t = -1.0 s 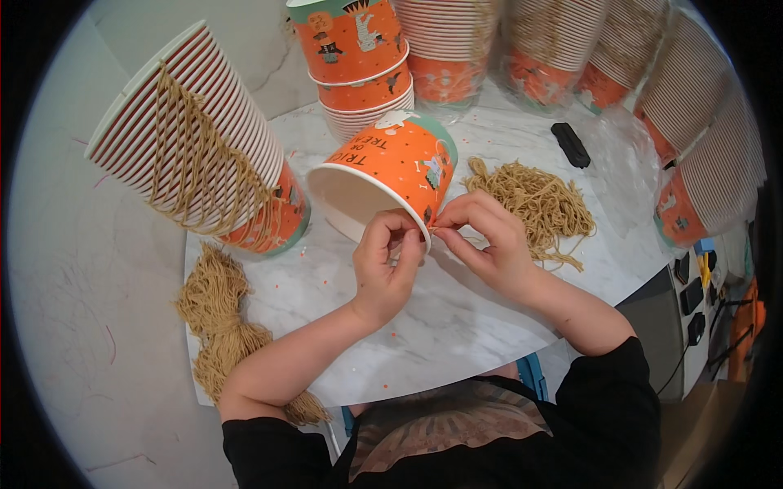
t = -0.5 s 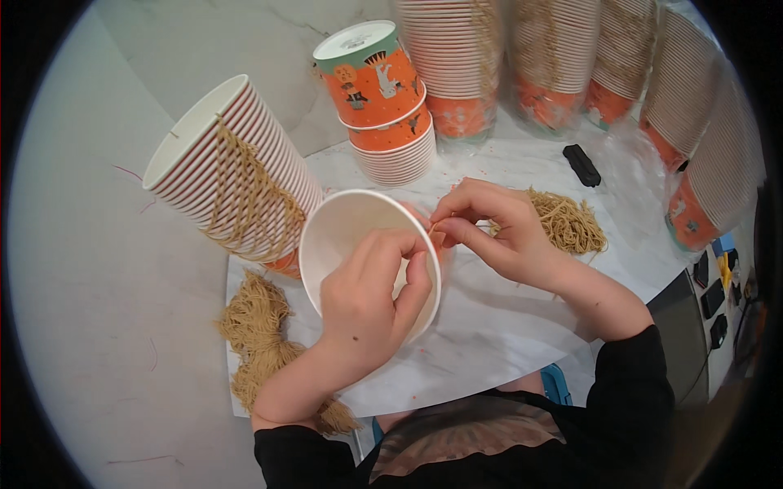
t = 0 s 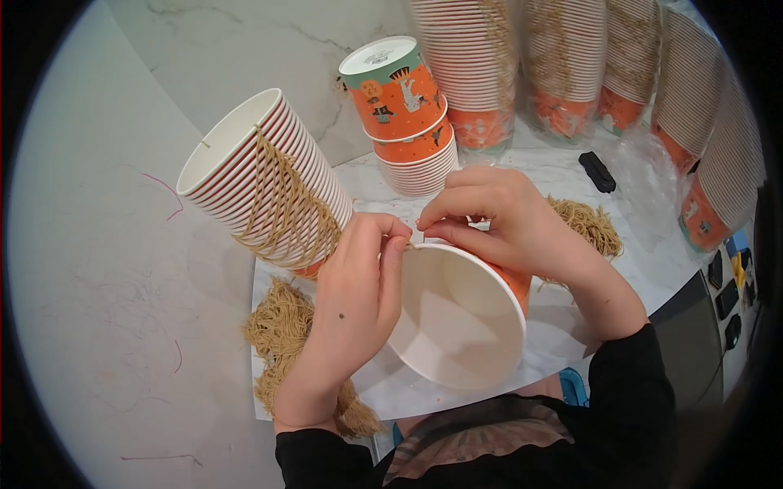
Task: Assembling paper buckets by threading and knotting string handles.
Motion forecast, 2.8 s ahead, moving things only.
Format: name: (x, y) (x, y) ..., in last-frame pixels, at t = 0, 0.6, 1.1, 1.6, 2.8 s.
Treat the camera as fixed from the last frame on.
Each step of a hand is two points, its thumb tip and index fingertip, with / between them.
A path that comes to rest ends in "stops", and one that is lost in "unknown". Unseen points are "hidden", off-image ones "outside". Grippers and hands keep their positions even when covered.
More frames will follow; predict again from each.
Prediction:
orange Halloween paper bucket: (460, 312) (475, 354) (492, 370) (492, 345) (485, 327)
tan twine handle string: (412, 244) (431, 262) (431, 296) (430, 282) (415, 265)
left hand: (399, 244)/(397, 237) (420, 249)/(421, 244) (426, 295)/(434, 267) (427, 294)/(446, 260) (408, 270)/(400, 266)
right hand: (442, 231)/(438, 224) (444, 275)/(439, 272) (453, 305)/(447, 303) (448, 285)/(440, 283) (433, 252)/(434, 253)

